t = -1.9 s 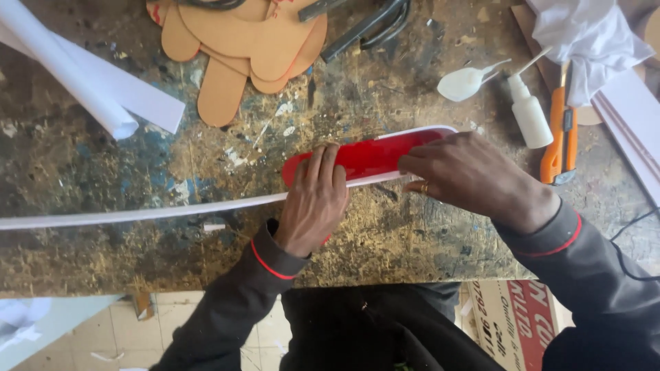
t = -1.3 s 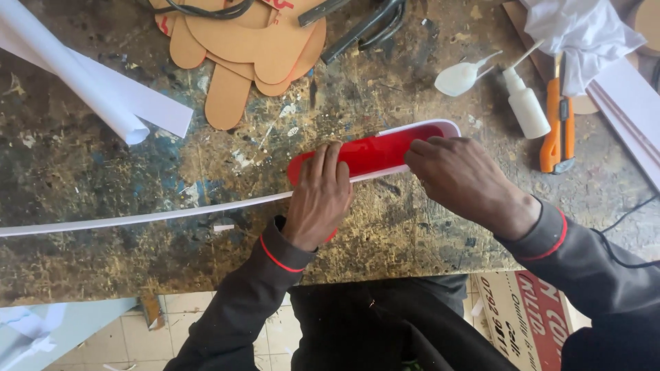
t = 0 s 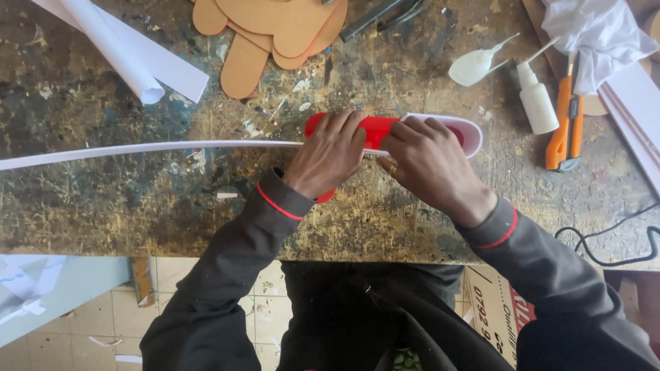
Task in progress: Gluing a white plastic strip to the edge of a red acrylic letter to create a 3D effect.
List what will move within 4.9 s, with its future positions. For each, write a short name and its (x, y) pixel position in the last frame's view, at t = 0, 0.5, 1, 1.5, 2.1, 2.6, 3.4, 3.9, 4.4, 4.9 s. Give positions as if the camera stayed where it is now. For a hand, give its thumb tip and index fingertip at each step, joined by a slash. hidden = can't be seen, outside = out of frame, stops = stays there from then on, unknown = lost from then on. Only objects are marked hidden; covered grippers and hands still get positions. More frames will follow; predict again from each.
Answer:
red acrylic letter: (379, 132) (372, 133) (366, 130) stops
long white plastic strip: (278, 143) (274, 145) (260, 145) (264, 151) (263, 165) (263, 176) (269, 192) (276, 198) stops
left hand: (356, 150)/(358, 136) (344, 152)/(355, 138) (335, 155)/(324, 140) (336, 155)/(322, 143) (336, 155)/(321, 147) (338, 156)/(322, 151) (338, 156)/(327, 155) (346, 161)/(330, 159) (342, 156)/(329, 155) (342, 155)/(328, 154)
right hand: (379, 163)/(385, 145) (385, 158)/(387, 158) (372, 156)/(385, 153) (368, 157)/(391, 154) (363, 155)/(390, 155) (365, 152)/(390, 152) (359, 150)/(390, 153) stops

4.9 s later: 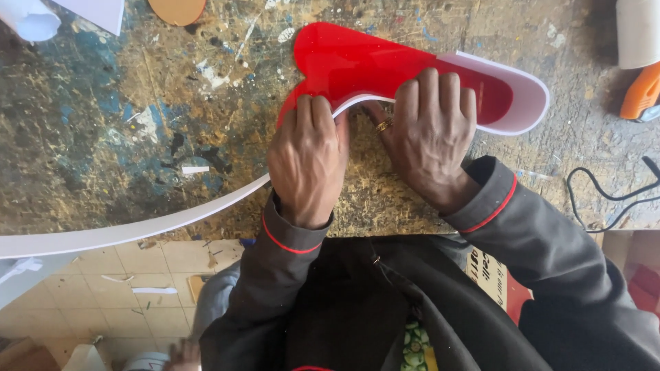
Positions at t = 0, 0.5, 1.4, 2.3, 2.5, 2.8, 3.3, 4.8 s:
right hand: (365, 97)/(409, 100) (357, 98)/(414, 109) (400, 166)/(416, 157) (355, 91)/(404, 103) (356, 91)/(404, 103) (365, 102)/(399, 97) (390, 132)/(413, 126) (361, 133)/(397, 114)

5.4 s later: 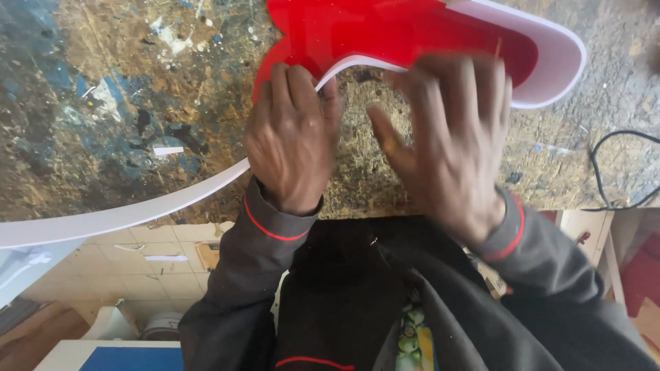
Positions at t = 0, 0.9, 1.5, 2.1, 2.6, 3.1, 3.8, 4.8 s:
red acrylic letter: (382, 31) (364, 27) (373, 27) (371, 25) (364, 13) (362, 27) (356, 27) (344, 22)
long white plastic strip: (238, 169) (239, 169) (239, 167) (237, 169) (230, 156) (229, 149) stops
left hand: (324, 68)/(304, 88) (324, 75)/(304, 93) (315, 68)/(306, 97) (308, 76)/(307, 102) (327, 71)/(301, 93) (308, 83)/(307, 100) (308, 85)/(308, 100) (316, 75)/(306, 97)
right hand: (367, 103)/(397, 97) (351, 45)/(397, 65) (453, 63)/(517, 21) unknown

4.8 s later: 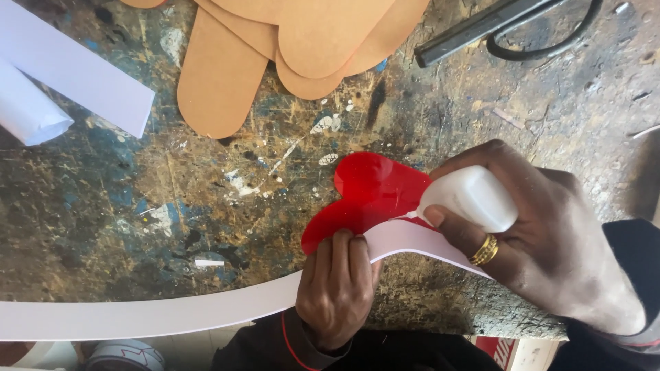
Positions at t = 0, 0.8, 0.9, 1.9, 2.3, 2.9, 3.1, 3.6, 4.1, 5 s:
red acrylic letter: (397, 193) (388, 192) (386, 193) (426, 204) (417, 200) (405, 191) (399, 192) (409, 202) (416, 218) (404, 194)
long white plastic strip: (284, 293) (284, 293) (284, 294) (280, 306) (282, 298) (285, 289) (283, 292) (283, 292) (281, 308) (283, 293)
glue squeeze bottle with thin nozzle: (469, 201) (440, 223) (435, 227) (554, 108) stops
white spray bottle: hidden hidden hidden outside outside (490, 197) (469, 185) (626, 200) outside outside
left hand: (366, 231)/(357, 250) (368, 232)/(356, 251) (368, 232)/(356, 251) (370, 227)/(354, 246) (370, 226)/(352, 246) (368, 227)/(353, 249) (366, 230)/(355, 251) (373, 227)/(355, 245) (368, 229)/(353, 235) (351, 231)/(350, 236)
right hand: (434, 213)/(438, 188) (410, 242)/(407, 202) (407, 244)/(405, 205) (658, 174)/outside outside (453, 204)/(477, 217) (428, 198)/(452, 195) (570, 226)/(591, 190) (442, 248)/(482, 239) (408, 206)/(430, 242)

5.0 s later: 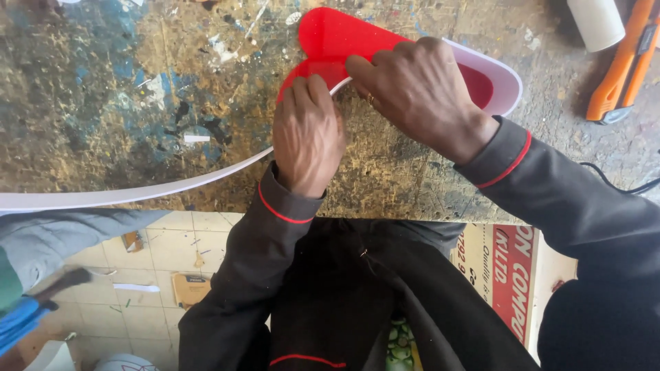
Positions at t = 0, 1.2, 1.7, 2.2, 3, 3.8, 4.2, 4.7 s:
long white plastic strip: (262, 155) (265, 191) (254, 193) (264, 203) (275, 203) (278, 208) stops
left hand: (323, 105)/(318, 94) (320, 101)/(315, 101) (323, 112)/(305, 121) (321, 112)/(307, 119) (315, 114)/(310, 121) stops
right hand: (367, 58)/(387, 85) (357, 65)/(382, 84) (365, 67)/(384, 81) (372, 68)/(384, 82) stops

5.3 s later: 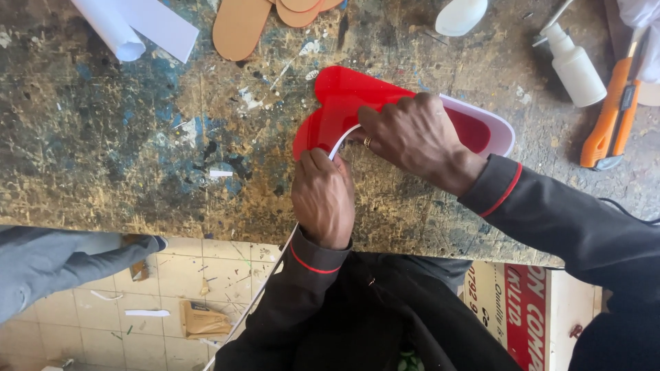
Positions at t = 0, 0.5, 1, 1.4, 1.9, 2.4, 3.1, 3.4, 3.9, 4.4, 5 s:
red acrylic letter: (369, 95) (371, 95) (373, 96) (375, 96) (375, 97) (380, 98) (381, 102) (392, 109) (404, 110) (410, 126) (388, 105)
long white plastic strip: (289, 241) (288, 241) (286, 230) (284, 224) (281, 223) (274, 207) (275, 211) (272, 203) (273, 183) (267, 173) (268, 176)
left hand: (331, 153)/(324, 162) (332, 155)/(323, 159) (330, 152)/(320, 157) (330, 156)/(316, 156) (330, 154)/(315, 153) (332, 150)/(317, 148) (329, 147)/(314, 149) (335, 140)/(319, 138) (339, 131)/(326, 128) (340, 129)/(328, 119) (334, 127)/(332, 123)
right hand: (365, 123)/(386, 135) (365, 129)/(389, 136) (362, 132)/(388, 138) (366, 132)/(389, 139) (371, 134)/(388, 138) (386, 135)/(389, 139) (385, 153)/(422, 131) (427, 183)/(473, 129) (434, 183)/(480, 146) (416, 210)/(468, 170) (383, 136)/(398, 138)

